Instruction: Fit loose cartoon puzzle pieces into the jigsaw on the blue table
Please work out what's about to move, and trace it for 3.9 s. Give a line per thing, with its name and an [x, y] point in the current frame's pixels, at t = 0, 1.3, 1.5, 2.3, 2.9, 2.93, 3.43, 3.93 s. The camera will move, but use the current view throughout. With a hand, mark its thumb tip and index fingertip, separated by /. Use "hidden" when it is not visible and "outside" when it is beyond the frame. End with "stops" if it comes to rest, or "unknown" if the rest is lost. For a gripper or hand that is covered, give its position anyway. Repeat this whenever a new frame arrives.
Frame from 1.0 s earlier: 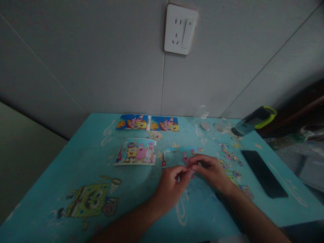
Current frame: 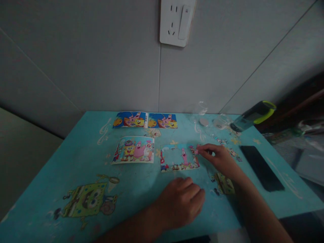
pink jigsaw piece: [198, 148] [189, 161] [189, 160] [189, 162] [187, 160] [187, 160] hidden hidden
left hand: [201, 200]/[201, 198] [192, 184]/[191, 168] [191, 184]/[191, 168] [191, 183]/[191, 168] [189, 182]/[191, 169] [189, 182]/[191, 169] [188, 182]/[192, 170] [188, 183]/[192, 171]
right hand: [200, 152]/[197, 151] [192, 158]/[190, 157] [192, 158]/[189, 157] [191, 159]/[189, 161] [188, 160]/[187, 161] [188, 160]/[187, 162] [228, 148]/[228, 148] [223, 145]/[223, 149]

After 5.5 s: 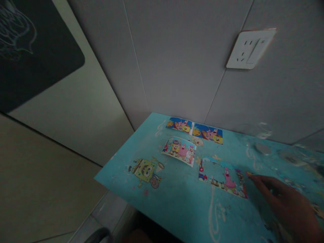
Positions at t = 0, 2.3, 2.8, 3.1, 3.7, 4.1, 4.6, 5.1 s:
yellow and pink jigsaw piece: [249, 174] [244, 175] [243, 175] [240, 175] [240, 176] [231, 181] [239, 173] [233, 169]
right hand: [255, 182]/[252, 180] [250, 180]/[249, 179] [249, 181]/[248, 180] [246, 180]/[243, 183] [244, 181]/[241, 187] [236, 185]/[231, 183] [242, 174]/[238, 175] [236, 169]/[233, 170]

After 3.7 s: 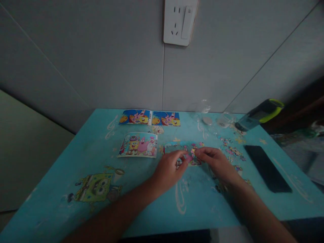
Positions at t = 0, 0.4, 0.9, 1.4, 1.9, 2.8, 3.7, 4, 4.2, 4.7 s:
yellow and pink jigsaw piece: [193, 151] [188, 158] [194, 147] [190, 145] [191, 149] [192, 147] [190, 147] [187, 147] [190, 146] hidden
left hand: [188, 160]/[189, 156] [188, 164]/[188, 171] [188, 168]/[190, 167] [190, 171]/[191, 161] [189, 171]/[191, 162] [189, 171]/[191, 162] [189, 171]/[192, 162] [189, 171]/[192, 161] [188, 171]/[192, 161] [186, 170]/[192, 161]
right hand: [196, 154]/[196, 159] [191, 160]/[188, 160] [195, 148]/[194, 149] [192, 145]/[190, 146] [192, 149]/[191, 149] [194, 146]/[191, 145] [193, 147]/[190, 146] [191, 148]/[189, 148] [194, 147]/[192, 147] [215, 146]/[212, 145]

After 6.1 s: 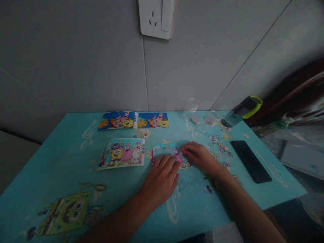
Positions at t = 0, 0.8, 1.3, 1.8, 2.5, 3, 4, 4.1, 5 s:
pink and white jigsaw piece: [180, 152] [181, 151] [180, 153] [181, 153] [183, 148] [185, 146] [193, 153] [193, 154] [193, 157]
left hand: [178, 175]/[182, 164] [179, 175]/[182, 164] [179, 175]/[182, 164] [179, 175]/[182, 165] [179, 175]/[182, 164] [179, 174]/[181, 162] [153, 164]/[156, 153] [152, 165]/[156, 153] [149, 167]/[156, 155]
right hand: [183, 152]/[179, 153] [182, 154]/[179, 152] [184, 152]/[180, 152] [183, 154]/[180, 152] [186, 150]/[184, 150] [189, 146]/[186, 146] [196, 153]/[193, 153] [197, 155]/[194, 156] [220, 143]/[220, 142]

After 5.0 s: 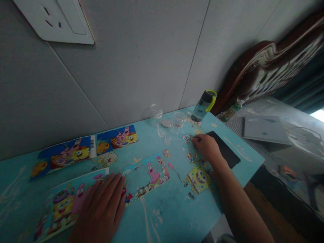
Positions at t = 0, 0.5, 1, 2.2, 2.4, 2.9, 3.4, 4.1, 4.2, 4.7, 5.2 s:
pale multicolored jigsaw piece: hidden [185, 139] [185, 140] [154, 162] [155, 163] [154, 166] [154, 167] [153, 169] [153, 169] hidden hidden
left hand: [122, 200]/[128, 181] [121, 197]/[127, 181] [124, 197]/[127, 181] [135, 194]/[139, 180] [148, 187]/[149, 174] [148, 184]/[151, 170] [146, 186]/[151, 169] [144, 187]/[149, 169] [144, 187]/[149, 169] [141, 186]/[149, 169] [142, 185]/[148, 169]
right hand: [194, 140]/[194, 139] [188, 143]/[188, 143] [187, 142]/[186, 139] [158, 163]/[151, 163] [160, 164]/[153, 164] [158, 166]/[151, 167] [158, 168]/[151, 168] [156, 171]/[148, 168] [156, 171]/[148, 168] [162, 162]/[154, 161] [190, 141]/[186, 138]

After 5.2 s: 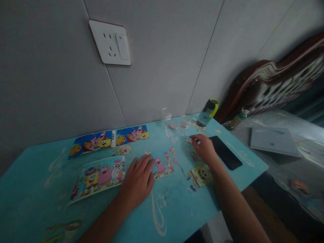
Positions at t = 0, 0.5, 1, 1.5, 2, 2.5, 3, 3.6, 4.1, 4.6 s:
light blue jigsaw piece: hidden [200, 146] [182, 154] [182, 154] [181, 156] [179, 151] [179, 149] [146, 161] [145, 165] [144, 167]
left hand: [150, 174]/[156, 162] [150, 175]/[156, 162] [151, 175]/[156, 162] [151, 174]/[157, 162] [152, 174]/[157, 162] [153, 174]/[157, 160] [154, 175]/[158, 162] [133, 181]/[139, 172] [135, 179]/[138, 168] [136, 180]/[139, 167]
right hand: [194, 141]/[190, 139] [202, 146]/[203, 145] [189, 153]/[184, 154] [184, 155]/[183, 154] [184, 155]/[184, 156] [184, 153]/[180, 151] [183, 152]/[181, 149] [150, 163]/[148, 161] [147, 167]/[145, 163] [145, 168]/[146, 164]

